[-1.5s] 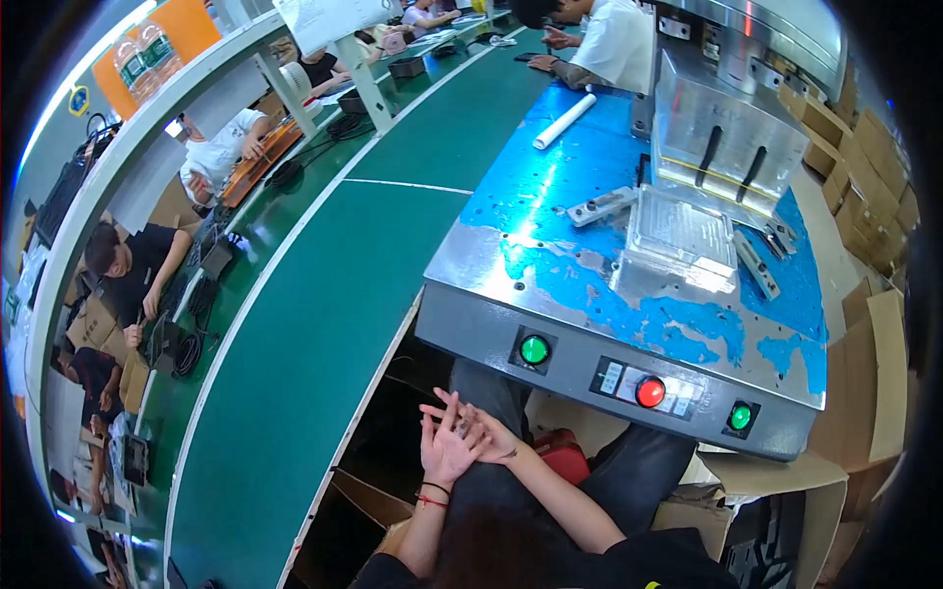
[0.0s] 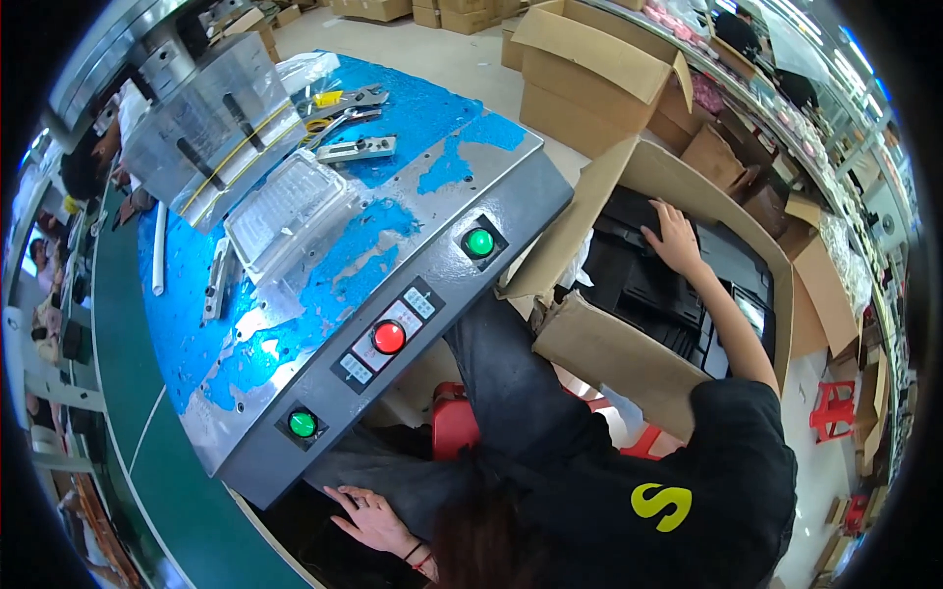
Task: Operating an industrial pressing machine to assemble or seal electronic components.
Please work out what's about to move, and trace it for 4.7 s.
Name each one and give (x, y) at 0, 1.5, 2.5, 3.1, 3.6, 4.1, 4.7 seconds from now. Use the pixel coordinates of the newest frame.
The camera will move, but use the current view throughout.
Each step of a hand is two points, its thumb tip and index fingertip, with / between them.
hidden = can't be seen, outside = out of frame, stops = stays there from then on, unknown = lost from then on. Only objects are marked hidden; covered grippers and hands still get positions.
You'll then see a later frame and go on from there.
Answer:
black device housing with cable: hidden hidden hidden (110, 445) (136, 485) (159, 511) outside
black plastic cover panel: hidden hidden (635, 260) (628, 260) (697, 163) (552, 228) (226, 398)
left hand: (333, 519)/(327, 487) (445, 439)/(465, 410) (615, 318)/(612, 299) (573, 361)/(567, 312) (129, 490)/(126, 490) (175, 496)/(161, 493) outside
right hand: (645, 227)/(654, 201) (579, 247)/(581, 255) (637, 271)/(615, 219) (630, 257)/(638, 230) (701, 170)/(706, 156) unknown

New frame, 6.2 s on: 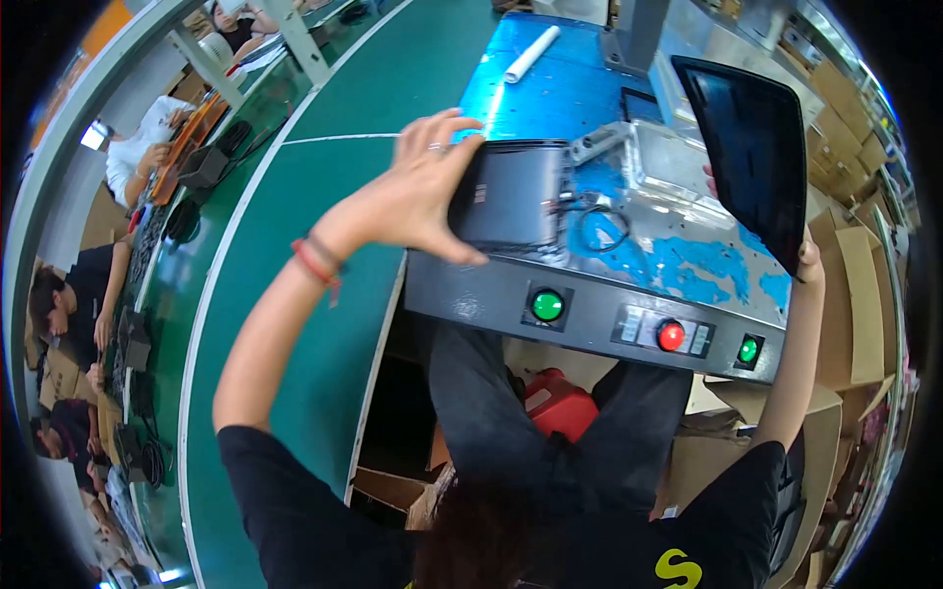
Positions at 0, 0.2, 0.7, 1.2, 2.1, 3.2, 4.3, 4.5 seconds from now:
black device housing with cable: (508, 194) (583, 234) (565, 265) (566, 260) (567, 251) hidden hidden hidden
black plastic cover panel: (747, 155) (719, 169) (563, 224) (561, 234) (565, 216) (713, 174) (693, 176) (693, 176)
left hand: (470, 254)/(485, 138) (541, 272)/(553, 173) (506, 279)/(527, 175) (505, 282)/(527, 179) (521, 261)/(533, 165) (703, 195)/(702, 140) (496, 291)/(519, 232) (450, 286)/(460, 239)
right hand: (807, 251)/(738, 152) (773, 253)/(730, 167) (600, 280)/(589, 196) (593, 292)/(584, 204) (585, 271)/(579, 189) (733, 201)/(726, 171) (799, 369)/(794, 355) (823, 430)/(814, 429)

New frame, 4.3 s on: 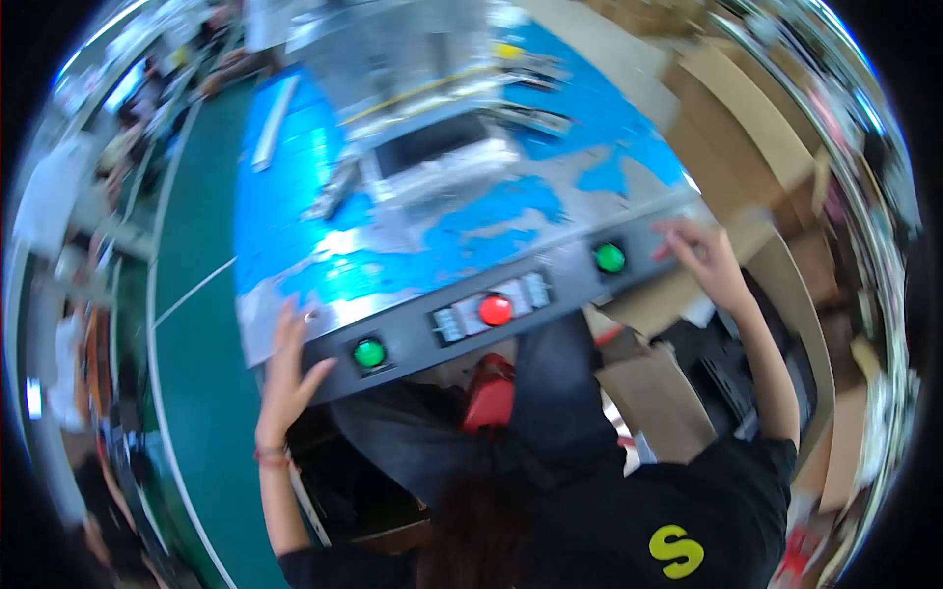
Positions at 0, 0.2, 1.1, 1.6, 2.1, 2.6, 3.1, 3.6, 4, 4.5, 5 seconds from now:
black device housing with cable: hidden hidden hidden hidden hidden (463, 140) (362, 261) outside outside outside hidden
black plastic cover panel: (432, 144) (432, 144) (432, 144) (432, 144) (432, 144) (452, 127) (348, 236) outside outside outside hidden
black plastic cover panel: hidden hidden (771, 284) (473, 356) (532, 141) (555, 113) (573, 114) (561, 113) (566, 108) (552, 116) (562, 120)
left hand: (329, 365)/(312, 311) (299, 382)/(278, 345) (347, 365)/(338, 320) (421, 322)/(437, 309) (388, 245)/(391, 231) (447, 162)/(433, 126) (301, 291)/(300, 263) outside outside (233, 441)/(216, 426) (219, 339)/(210, 328)
right hand: (676, 240)/(663, 229) (759, 271)/(748, 275) (818, 301)/(807, 290) (535, 387)/(493, 309) (538, 235)/(533, 124) (545, 189)/(559, 108) (560, 180)/(565, 113) (567, 174)/(564, 115) (572, 151)/(565, 108) (550, 180)/(561, 113) (559, 179)/(568, 116)

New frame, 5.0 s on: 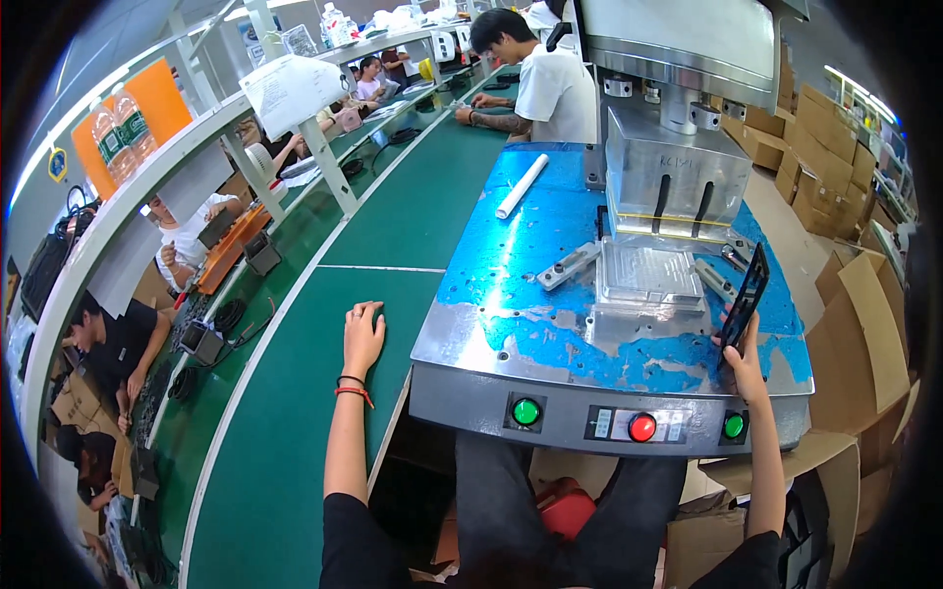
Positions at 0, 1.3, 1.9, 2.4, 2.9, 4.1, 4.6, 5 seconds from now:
black plastic cover panel: (744, 302) (733, 305) (736, 303) (738, 303) (736, 300) (727, 304) stops
right hand: (726, 347)/(747, 300) (713, 361)/(739, 298) (715, 359)/(741, 301) (718, 357)/(743, 300) (717, 355)/(740, 298) (709, 363)/(735, 299) stops

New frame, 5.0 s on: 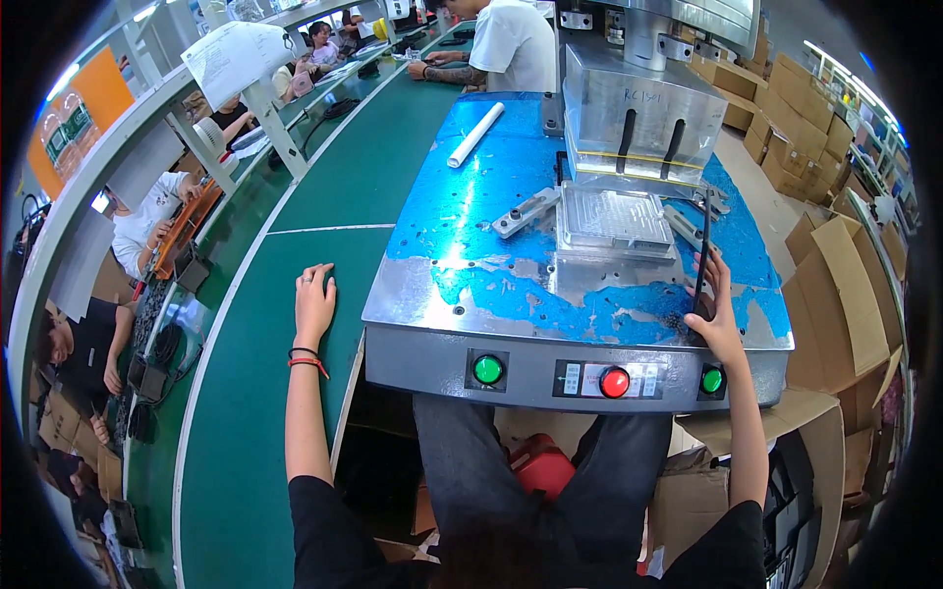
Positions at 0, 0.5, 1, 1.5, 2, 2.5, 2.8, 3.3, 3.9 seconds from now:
black plastic cover panel: (703, 258) (727, 257) (717, 258) (714, 257) (712, 257) (709, 255) (703, 256) (694, 242) (688, 244)
right hand: (684, 317)/(713, 249) (705, 302)/(725, 252) (691, 309)/(719, 253) (688, 313)/(716, 255) (687, 314)/(716, 252) (687, 314)/(716, 251) (681, 312)/(714, 248) (665, 294)/(704, 229) (663, 297)/(700, 230)

